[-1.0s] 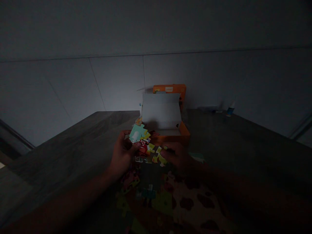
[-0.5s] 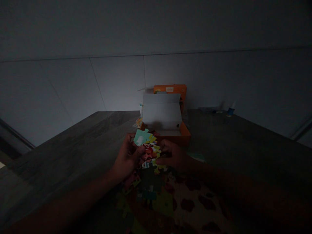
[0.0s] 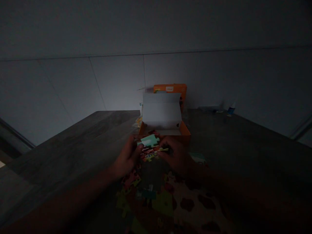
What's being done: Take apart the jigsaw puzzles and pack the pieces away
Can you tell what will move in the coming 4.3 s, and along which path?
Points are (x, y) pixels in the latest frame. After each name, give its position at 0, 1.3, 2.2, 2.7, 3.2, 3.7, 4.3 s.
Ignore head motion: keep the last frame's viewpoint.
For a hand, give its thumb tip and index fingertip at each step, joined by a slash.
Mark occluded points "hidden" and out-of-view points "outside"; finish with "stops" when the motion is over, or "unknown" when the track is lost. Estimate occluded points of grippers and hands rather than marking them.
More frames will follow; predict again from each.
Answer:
open orange cardboard box with white lid: (163, 123) (163, 123) (153, 129) (151, 129) (145, 131) stops
stack of turquoise, red and yellow puzzle pieces: (151, 147) (175, 129) (153, 138) stops
bunch of green, pink and brown puzzle pieces: (131, 180) (131, 180) (131, 159) (131, 146) (130, 139) (130, 165) (142, 157)
left hand: (144, 145)/(143, 142) (130, 183)/(137, 168) unknown
right hand: (159, 153)/(161, 148) (177, 125)/(181, 120) (173, 132)/(170, 124) (167, 144)/(169, 148) (163, 148)/(163, 149) (163, 149)/(162, 146) (163, 149)/(161, 147)

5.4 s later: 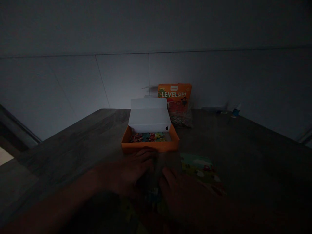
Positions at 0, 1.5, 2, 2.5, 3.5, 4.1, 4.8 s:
cow and farm jigsaw puzzle: (188, 194) (197, 189) (194, 185) (190, 184) (191, 182) (192, 180) (193, 185)
bunch of green, pink and brown puzzle pieces: (144, 174) (148, 175) (146, 172) (146, 172) (147, 171) (148, 169) (150, 165)
left hand: (146, 202)/(156, 174) (144, 195)/(151, 176) (143, 190)/(149, 170) (142, 190)/(145, 169) (153, 172)/(160, 157) (148, 176)/(158, 165) (147, 161)/(153, 155)

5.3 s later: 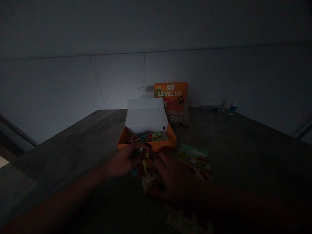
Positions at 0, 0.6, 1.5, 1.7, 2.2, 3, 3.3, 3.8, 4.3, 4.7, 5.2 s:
cow and farm jigsaw puzzle: (188, 183) (188, 184) (191, 190) (190, 188) (183, 194) (171, 203) stops
bunch of green, pink and brown puzzle pieces: (146, 164) (148, 168) (151, 164) (148, 158) (148, 157) (148, 160) (150, 160) (146, 154) (146, 158) (147, 161) (144, 162)
left hand: (144, 158)/(150, 152) (149, 168)/(155, 161) (152, 165)/(156, 155) (146, 159)/(152, 153) (143, 162)/(155, 152) (153, 168)/(155, 158) (152, 164)/(157, 154) (145, 156)/(149, 153) (145, 160)/(148, 159) (147, 155)/(154, 153) (147, 159)/(156, 158)
right hand: (146, 196)/(152, 167) (148, 194)/(151, 167) (171, 174)/(161, 160) (191, 181)/(169, 164) unknown

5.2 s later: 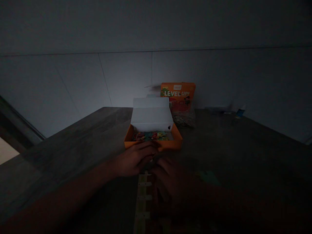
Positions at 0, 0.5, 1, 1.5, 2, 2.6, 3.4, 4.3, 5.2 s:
cow and farm jigsaw puzzle: (175, 204) (179, 204) (180, 206) (180, 204) (182, 194) (183, 194) (184, 195) (185, 197) (188, 193)
bunch of green, pink and brown puzzle pieces: (150, 161) (149, 155) (153, 172) (153, 167) (150, 154) (149, 154) (146, 144) (152, 152) (146, 143)
left hand: (152, 158)/(161, 157) (148, 161)/(155, 148) (151, 181)/(163, 170) (155, 177)/(158, 166) (155, 163)/(154, 153) (154, 163)/(152, 153) (151, 151)/(147, 142) (151, 155)/(156, 148) (144, 148)/(151, 137)
right hand: (147, 215)/(150, 177) (152, 199)/(163, 172) (156, 200)/(163, 170) (154, 195)/(159, 167) (159, 167)/(163, 158) (157, 170)/(165, 167) (158, 172)/(165, 166) (160, 173)/(161, 165) (153, 178)/(146, 170)

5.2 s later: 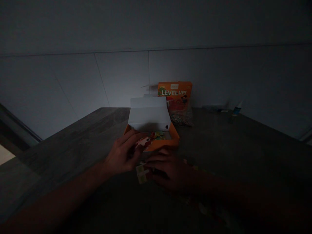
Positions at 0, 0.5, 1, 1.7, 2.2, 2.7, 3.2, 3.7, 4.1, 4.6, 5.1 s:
cow and farm jigsaw puzzle: (185, 192) (192, 195) (192, 195) (192, 195) (199, 193) (195, 198) (172, 199) (170, 202) (169, 205) (170, 204) (172, 208)
bunch of green, pink and brown puzzle pieces: (143, 143) (146, 155) (149, 154) (153, 172) (153, 156) (155, 170) (149, 164) (148, 160) (152, 166) (152, 165) (153, 150)
left hand: (141, 148)/(148, 137) (146, 150)/(150, 152) (146, 154)/(155, 147) (160, 183)/(168, 178) (151, 159)/(154, 159) (153, 174)/(155, 175) (146, 168)/(160, 161) (145, 161)/(157, 157) (149, 169)/(160, 165) (156, 166)/(159, 167) (152, 153)/(153, 153)
right hand: (151, 178)/(143, 170) (152, 176)/(150, 161) (156, 168)/(158, 166) (157, 166)/(167, 168) (175, 177)/(168, 158) (186, 173)/(175, 168) (155, 191)/(161, 160) (152, 174)/(159, 165) (156, 169)/(156, 168) (159, 163)/(159, 167) (150, 212)/(141, 179)

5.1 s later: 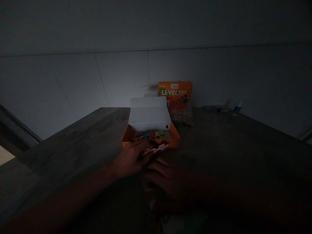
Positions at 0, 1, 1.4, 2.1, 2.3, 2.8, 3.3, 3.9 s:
cow and farm jigsaw puzzle: (173, 208) (172, 202) (172, 202) (172, 202) (172, 202) (172, 202) (165, 192) (163, 188)
bunch of green, pink and brown puzzle pieces: (154, 150) (155, 154) (136, 128) (138, 130) (157, 131) (164, 134) stops
left hand: (153, 153)/(153, 152) (149, 162)/(158, 164) (136, 129)/(138, 126) (141, 124)/(144, 124) (160, 128)/(164, 126) (156, 165)/(159, 163) (154, 197)/(159, 168) (149, 208)/(160, 171)
right hand: (151, 211)/(142, 179) (165, 153)/(163, 155) (167, 167)/(161, 170) (159, 171)/(155, 174) (159, 172)/(156, 174) (155, 168)/(159, 164) (166, 197)/(173, 176) (167, 213)/(169, 175)

